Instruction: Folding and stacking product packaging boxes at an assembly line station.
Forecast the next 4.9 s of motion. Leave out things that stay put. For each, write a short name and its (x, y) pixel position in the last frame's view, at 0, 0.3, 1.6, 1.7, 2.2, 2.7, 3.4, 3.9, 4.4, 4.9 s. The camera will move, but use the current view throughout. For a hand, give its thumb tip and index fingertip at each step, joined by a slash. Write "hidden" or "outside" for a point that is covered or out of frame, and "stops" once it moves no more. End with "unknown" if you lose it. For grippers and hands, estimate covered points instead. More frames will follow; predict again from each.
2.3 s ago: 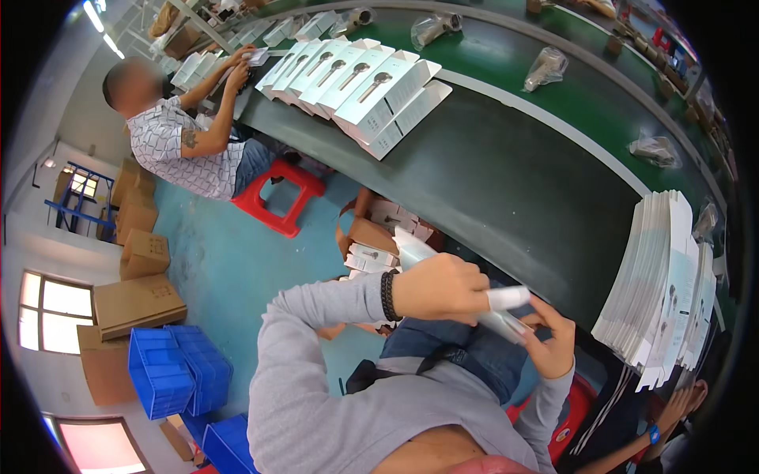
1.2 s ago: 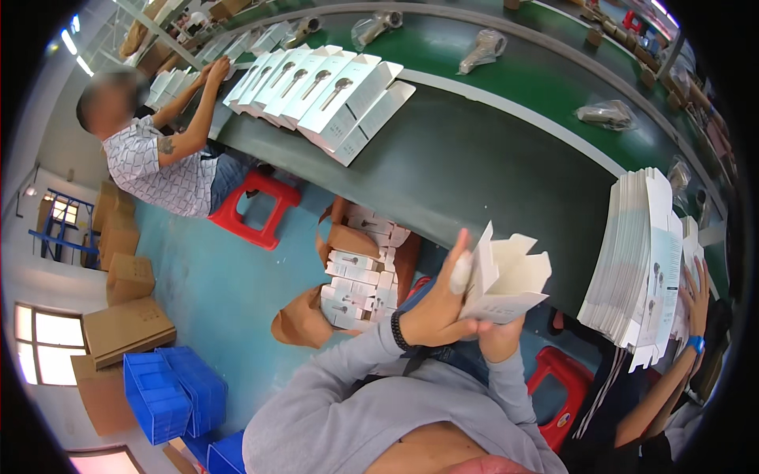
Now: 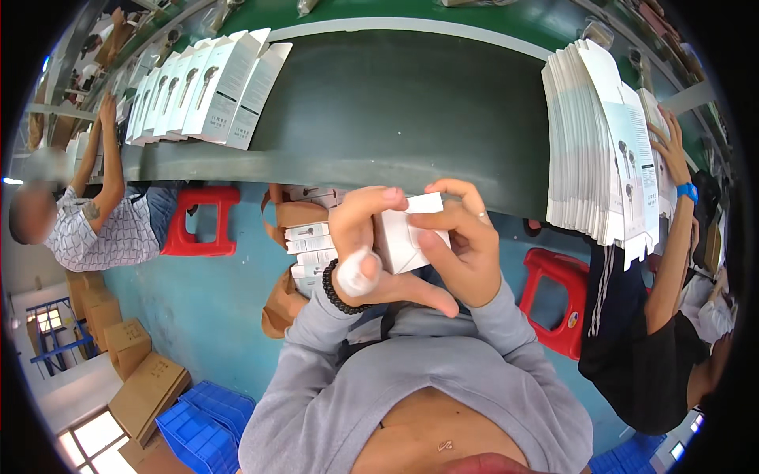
white and mint product box: (409, 233) (401, 228) (264, 87) (281, 88) stops
white and mint product box: (626, 154) (626, 154) (627, 141) (620, 144) (398, 216) (432, 213) (401, 223) (432, 234) (418, 232) (438, 236)
left hand: (453, 310)/(362, 265) (457, 295)/(438, 241) (263, 138)/(216, 141) (263, 143)/(213, 146) (406, 256)/(466, 257) (396, 233)/(380, 169) (404, 239)/(404, 171) (396, 289)/(393, 186) (423, 239)/(380, 186) (462, 309)/(434, 226)
right hand: (421, 235)/(413, 225) (417, 227)/(422, 202) (605, 247)/(630, 204) (610, 254)/(625, 215) (520, 239)/(526, 183) (521, 224)/(510, 161) (430, 216)/(442, 176) (417, 262)/(442, 179) (445, 242)/(446, 198) (442, 230)/(448, 200)

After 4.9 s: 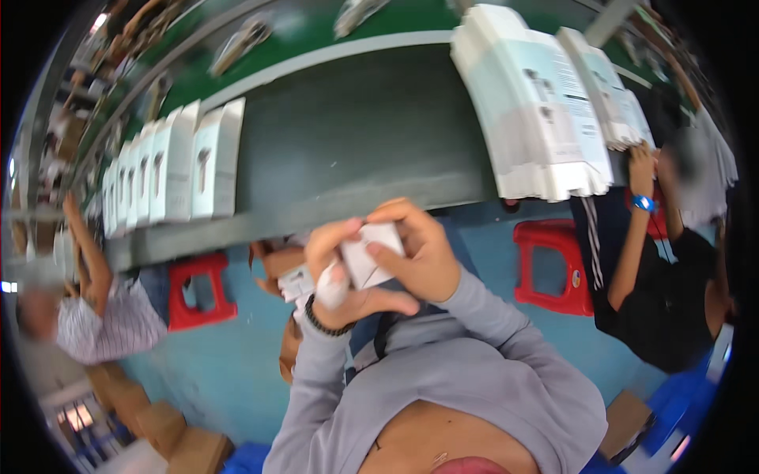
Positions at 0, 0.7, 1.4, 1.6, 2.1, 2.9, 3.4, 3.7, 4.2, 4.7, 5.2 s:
white and mint product box: (371, 255) (315, 260) (190, 168) (186, 176) stops
white and mint product box: (548, 107) (548, 107) (544, 114) (566, 113) (318, 252) (390, 231) (371, 213) (368, 243) (359, 238) (363, 237) (375, 235)
left hand: (417, 313)/(332, 257) (317, 308)/(250, 234) (199, 210)/(152, 226) (234, 215)/(153, 237) (353, 294)/(376, 254) (365, 303)/(353, 216) (380, 269)/(324, 205) (368, 282)/(351, 215) (356, 251)/(343, 198) (370, 250)/(320, 204) (385, 258)/(367, 202)
right hand: (374, 248)/(370, 220) (381, 320)/(356, 226) (575, 209)/(562, 171) (630, 233)/(627, 199) (410, 242)/(394, 242) (400, 231)/(398, 200) (378, 261)/(379, 181) (375, 278)/(378, 202) (372, 270)/(368, 200) (383, 235)/(382, 201) (385, 230)/(381, 202)

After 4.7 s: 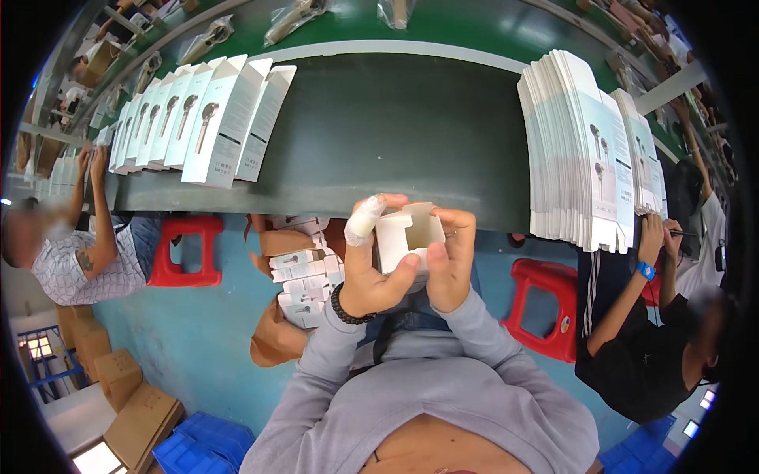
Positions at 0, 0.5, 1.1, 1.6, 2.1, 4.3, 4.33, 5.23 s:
white and mint product box: (409, 241) (419, 242) (396, 264) (387, 265) (375, 246) (277, 136) stops
white and mint product box: (605, 154) (605, 154) (605, 154) (605, 154) (605, 154) (600, 156) (599, 158) (424, 267)
left hand: (413, 256)/(380, 196) (426, 268)/(422, 206) (438, 305)/(385, 250) (435, 311)/(391, 255) (401, 323)/(334, 210) (267, 169)/(231, 153) (266, 171)/(230, 157) (388, 301)/(416, 238)
right hand: (434, 245)/(437, 209) (433, 240)/(433, 210) (420, 254)/(406, 239) (400, 249)/(402, 208) (371, 297)/(390, 194) (576, 252)/(597, 211) (578, 252)/(597, 213) (475, 250)/(459, 234)

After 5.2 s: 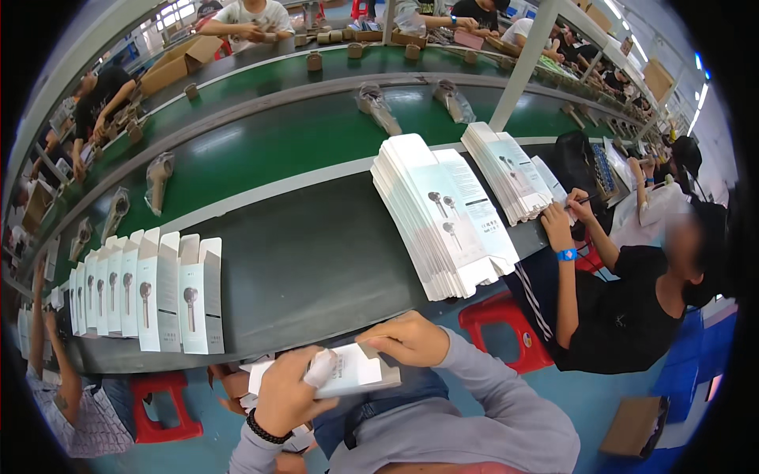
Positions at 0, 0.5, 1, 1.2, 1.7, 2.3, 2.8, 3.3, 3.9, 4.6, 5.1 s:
white and mint product box: (338, 371) (323, 325) (320, 329) (322, 341) (329, 333) (315, 358) (307, 371) (302, 368) (179, 321) (179, 303) (180, 299)
white and mint product box: (457, 216) (457, 216) (457, 216) (457, 216) (457, 216) (457, 216) (457, 216) (457, 216) (457, 216) (460, 216) (410, 243)
left hand: (332, 403)/(326, 352) (333, 347)/(274, 323) (295, 330)/(228, 316) (294, 345)/(243, 322) (348, 364)/(285, 319) (337, 364)/(292, 331) (367, 388)/(264, 376) (362, 388)/(259, 369) (193, 376)/(131, 374) (199, 333)/(147, 343) (327, 369)/(269, 380)
right hand: (374, 342)/(360, 334) (352, 342)/(355, 325) (351, 330)/(349, 319) (350, 339)/(344, 328) (370, 344)/(353, 294) (346, 367)/(334, 319) (327, 364)/(324, 358) (323, 366)/(316, 335) (354, 363)/(353, 311) (490, 281)/(484, 260) (529, 290)/(516, 284)

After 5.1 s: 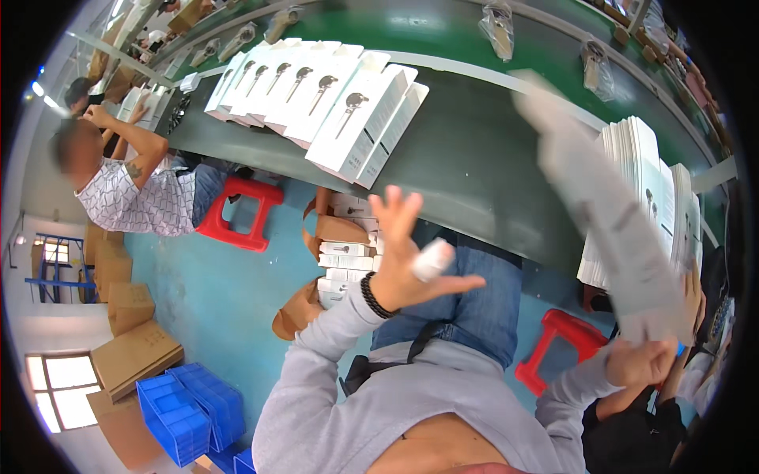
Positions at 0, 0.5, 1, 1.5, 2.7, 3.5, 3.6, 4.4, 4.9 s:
white and mint product box: (611, 219) (485, 278) (464, 264) (492, 259) (490, 263) (496, 273) (499, 272) (507, 274) (496, 272)
left hand: (471, 273)/(442, 244) (458, 300)/(462, 234) (453, 250)/(444, 223) (459, 289)/(446, 220) (492, 283)/(492, 224) (476, 278)/(485, 244) (477, 280)/(487, 246) (494, 282)/(485, 234) (492, 291)/(486, 252)
right hand: (660, 339)/(653, 327) (541, 284)/(534, 270) (487, 265)/(490, 250) (507, 264)/(513, 237) (467, 297)/(497, 229) (482, 290)/(516, 243) (485, 286)/(507, 253) (524, 300)/(504, 268) (505, 276)/(503, 240)

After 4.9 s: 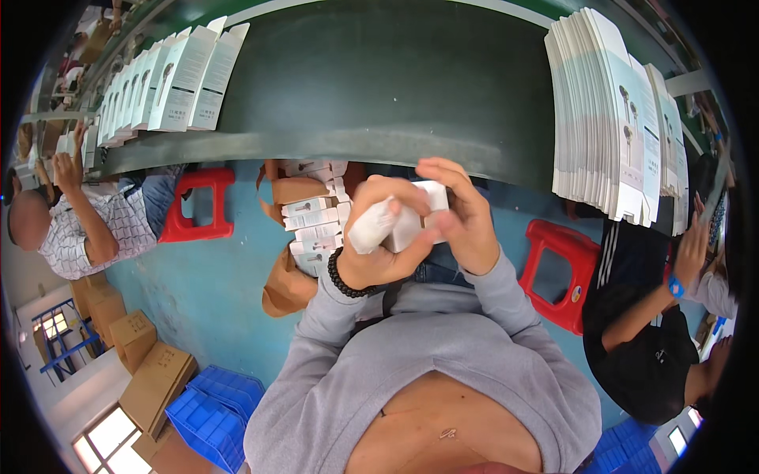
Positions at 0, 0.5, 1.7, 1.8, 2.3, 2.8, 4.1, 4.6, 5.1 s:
white and mint product box: (413, 216) (407, 215) (142, 78) (135, 87) stops
white and mint product box: (634, 122) (634, 122) (634, 122) (634, 122) (618, 107) (395, 180) (445, 234) (434, 225) (408, 246)
left hand: (429, 232)/(379, 197) (447, 263)/(387, 208) (157, 116)/(117, 145) (162, 126)/(120, 155) (236, 127)/(177, 129) (397, 230)/(427, 178) (411, 285)/(461, 212) (405, 281)/(446, 203) (426, 264)/(401, 252)
right hand: (442, 211)/(432, 165) (418, 203)/(406, 159) (612, 247)/(650, 216) (636, 205)/(671, 188) (632, 220)/(640, 196) (540, 204)/(523, 188) (625, 349)/(629, 340) (585, 346)/(609, 282) (408, 272)/(394, 227)

